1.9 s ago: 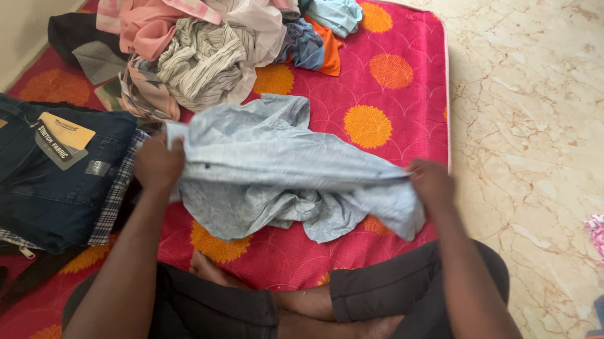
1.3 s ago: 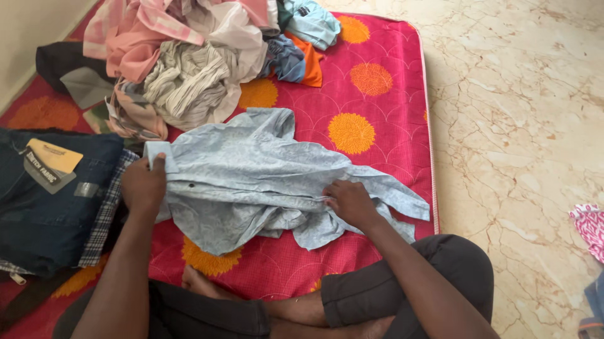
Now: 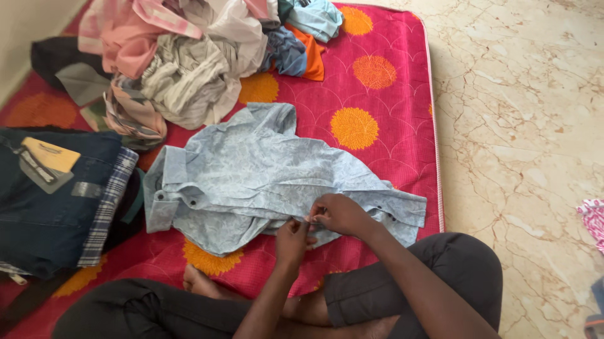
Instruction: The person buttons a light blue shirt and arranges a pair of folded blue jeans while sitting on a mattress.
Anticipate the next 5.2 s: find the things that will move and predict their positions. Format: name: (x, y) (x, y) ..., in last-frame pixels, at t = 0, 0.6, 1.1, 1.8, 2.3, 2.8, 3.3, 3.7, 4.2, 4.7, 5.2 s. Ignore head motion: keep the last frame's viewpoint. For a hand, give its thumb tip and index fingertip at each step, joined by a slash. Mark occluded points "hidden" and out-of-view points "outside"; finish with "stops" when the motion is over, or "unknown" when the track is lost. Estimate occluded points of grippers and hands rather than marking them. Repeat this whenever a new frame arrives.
left hand: (307, 217)/(312, 226) (310, 215)/(314, 223) (313, 215)/(316, 221) (321, 211)/(324, 219) (317, 209)/(321, 216) (317, 207)/(319, 218) (315, 207)/(316, 219) (315, 204)/(314, 218) (314, 206)/(310, 219) (308, 211)/(313, 216) (305, 212)/(307, 224)
right hand: (314, 222)/(315, 215) (320, 209)/(320, 208) (322, 204)/(323, 203) (329, 201)/(330, 204) (322, 202)/(324, 200) (322, 206)/(323, 201) (322, 209)/(323, 204) (320, 205)/(321, 200) (320, 209)/(320, 206) (316, 212)/(317, 208) (309, 219)/(310, 210)

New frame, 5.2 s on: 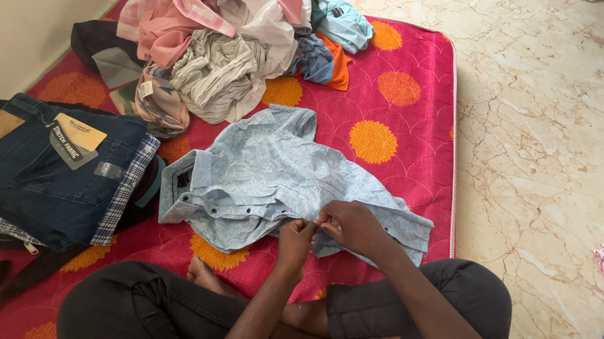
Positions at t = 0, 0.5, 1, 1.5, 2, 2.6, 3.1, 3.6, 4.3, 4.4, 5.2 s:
left hand: (317, 220)/(317, 232) (319, 222)/(322, 230) (320, 223)/(324, 230) (322, 225)/(322, 230) (321, 225)/(320, 232) (325, 219)/(324, 229) (320, 225)/(320, 227) (323, 220)/(323, 223) stops
right hand: (321, 228)/(323, 219) (323, 226)/(327, 221) (323, 230)/(327, 223) (324, 221)/(323, 221) (327, 222)/(324, 220) (345, 215)/(344, 207) (372, 223)/(368, 207) (328, 217)/(331, 213) (331, 207)/(329, 207) stops

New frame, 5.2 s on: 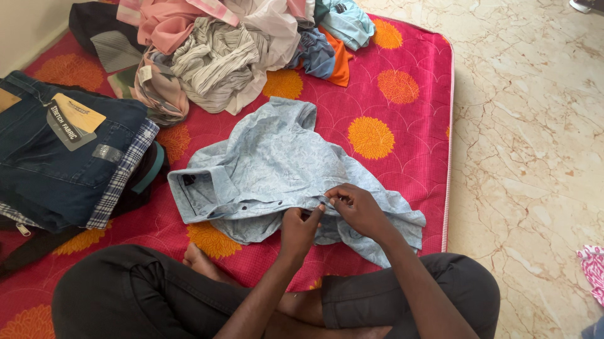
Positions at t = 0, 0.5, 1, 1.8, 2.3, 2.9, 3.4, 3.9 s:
left hand: (324, 206)/(323, 214) (322, 208)/(319, 217) (320, 208)/(317, 219) (315, 209)/(319, 218) (316, 210)/(316, 220) (312, 209)/(313, 222) (315, 208)/(314, 221) (322, 210)/(317, 225)
right hand: (331, 200)/(328, 198) (332, 206)/(327, 205) (332, 208)/(325, 205) (322, 213)/(326, 207) (320, 217)/(323, 212) (315, 216)/(319, 208) (321, 213)/(321, 205) (326, 205)/(327, 208)

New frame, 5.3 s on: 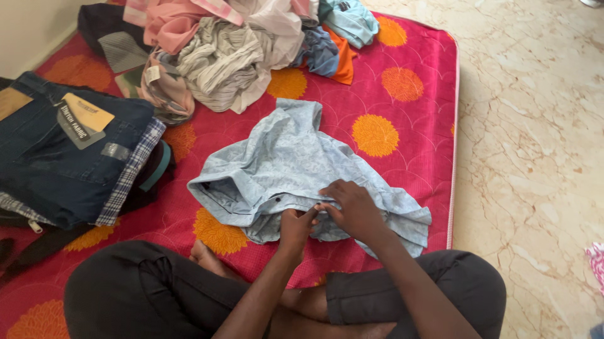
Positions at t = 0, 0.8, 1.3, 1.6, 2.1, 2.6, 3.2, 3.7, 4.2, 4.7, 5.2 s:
left hand: (319, 206)/(316, 213) (319, 200)/(316, 215) (321, 200)/(318, 216) (321, 201)/(317, 217) (319, 203)/(311, 217) (320, 205)/(312, 218) (314, 207)/(310, 216) (310, 203)/(310, 207) (313, 205)/(314, 215) (310, 198)/(311, 210) (311, 197)/(312, 207)
right hand: (324, 207)/(324, 195) (326, 197)/(326, 191) (327, 195)/(328, 191) (328, 198)/(327, 194) (326, 203)/(324, 200) (326, 204)/(326, 202) (322, 209)/(324, 205) (318, 207)/(323, 199) (317, 207)/(321, 200) (313, 205)/(317, 198) (319, 204)/(320, 195)

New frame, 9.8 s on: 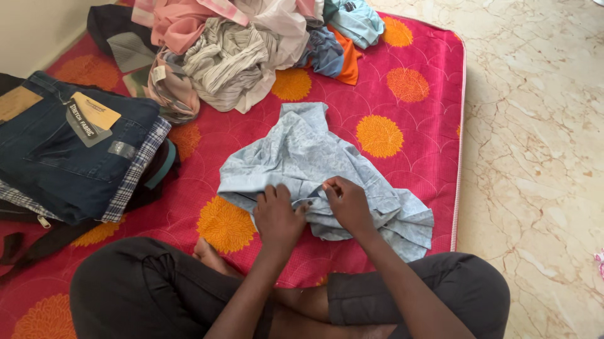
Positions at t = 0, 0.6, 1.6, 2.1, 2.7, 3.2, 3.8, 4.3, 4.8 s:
left hand: (303, 206)/(289, 197) (310, 217)/(304, 214) (306, 241)/(306, 237) (303, 216)/(300, 217) (293, 191)/(289, 191) (312, 204)/(309, 212) (309, 202)/(300, 214) (311, 198)/(305, 210) (311, 200)/(301, 200)
right hand: (324, 187)/(325, 186) (330, 188)/(327, 193) (315, 189)/(309, 189) (322, 185)/(317, 191) (317, 197)/(316, 198) (320, 197)/(321, 191) (316, 200)/(319, 195) stops

